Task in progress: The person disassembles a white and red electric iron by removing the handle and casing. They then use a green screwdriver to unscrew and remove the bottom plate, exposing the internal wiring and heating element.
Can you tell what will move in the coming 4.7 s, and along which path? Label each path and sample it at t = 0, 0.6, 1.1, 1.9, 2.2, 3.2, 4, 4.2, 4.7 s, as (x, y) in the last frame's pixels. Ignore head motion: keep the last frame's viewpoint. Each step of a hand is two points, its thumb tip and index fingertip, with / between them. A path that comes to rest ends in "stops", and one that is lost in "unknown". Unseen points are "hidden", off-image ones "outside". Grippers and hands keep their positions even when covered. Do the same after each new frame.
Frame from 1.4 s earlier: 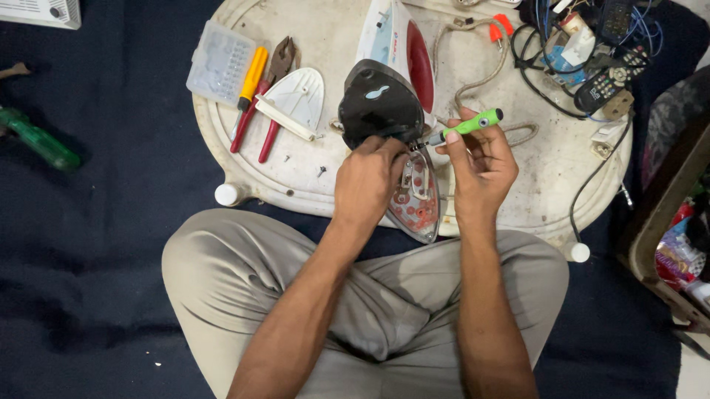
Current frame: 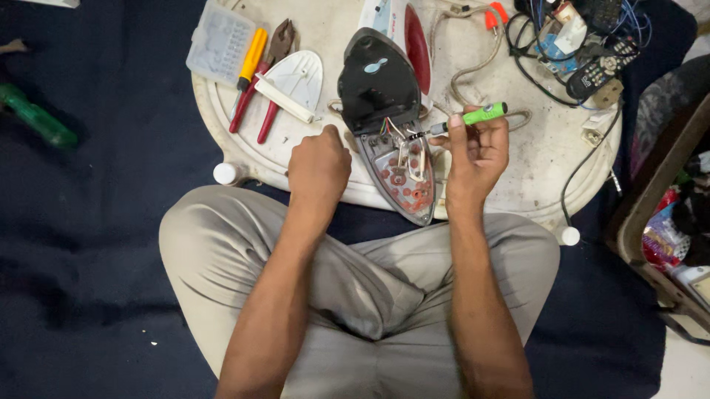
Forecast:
green screwdriver: (466, 119) (453, 124) (445, 124) (476, 122) (474, 124) (448, 138) (462, 129) stops
iron soleplate with heating element: (404, 175) (404, 175) (408, 178) (412, 174) (413, 174) (420, 177) (413, 174) stops
left hand: (339, 148)/(331, 146) (313, 148)/(311, 150) (376, 151)/(372, 143) (380, 141)/(378, 137) (381, 141)/(379, 136) (414, 158)/(421, 148) (388, 143)/(391, 136) (389, 142)/(391, 133) (391, 135)/(391, 127)
right hand: (457, 119)/(470, 113) (446, 123)/(459, 119) (432, 124)/(447, 116) (464, 123)/(479, 112) (462, 126)/(478, 114) (429, 147)/(450, 138) (444, 132)/(462, 121) (443, 129)/(461, 118) (441, 127)/(458, 117)

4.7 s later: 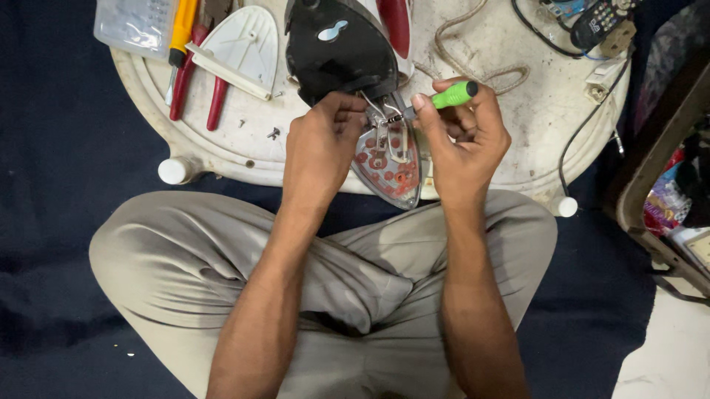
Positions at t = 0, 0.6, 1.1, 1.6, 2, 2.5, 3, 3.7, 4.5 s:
green screwdriver: (442, 100) (440, 99) (441, 96) (436, 95) (432, 95) (411, 95) (404, 97) (400, 97) (396, 95)
left hand: (359, 113)/(359, 102) (371, 119)/(359, 116) (359, 120)/(345, 126) (369, 122)/(363, 125) (366, 125)/(357, 132) (347, 129)/(341, 136) (349, 128)/(348, 126) (353, 136)/(358, 127) (354, 137)/(360, 128)
right hand: (420, 101)/(441, 87) (418, 100)/(438, 85) (419, 97)/(438, 83) (414, 98)/(433, 82) (410, 99)/(429, 79) (392, 101)/(406, 80) (386, 102)/(399, 80) (383, 103)/(396, 81) (380, 102)/(391, 78)

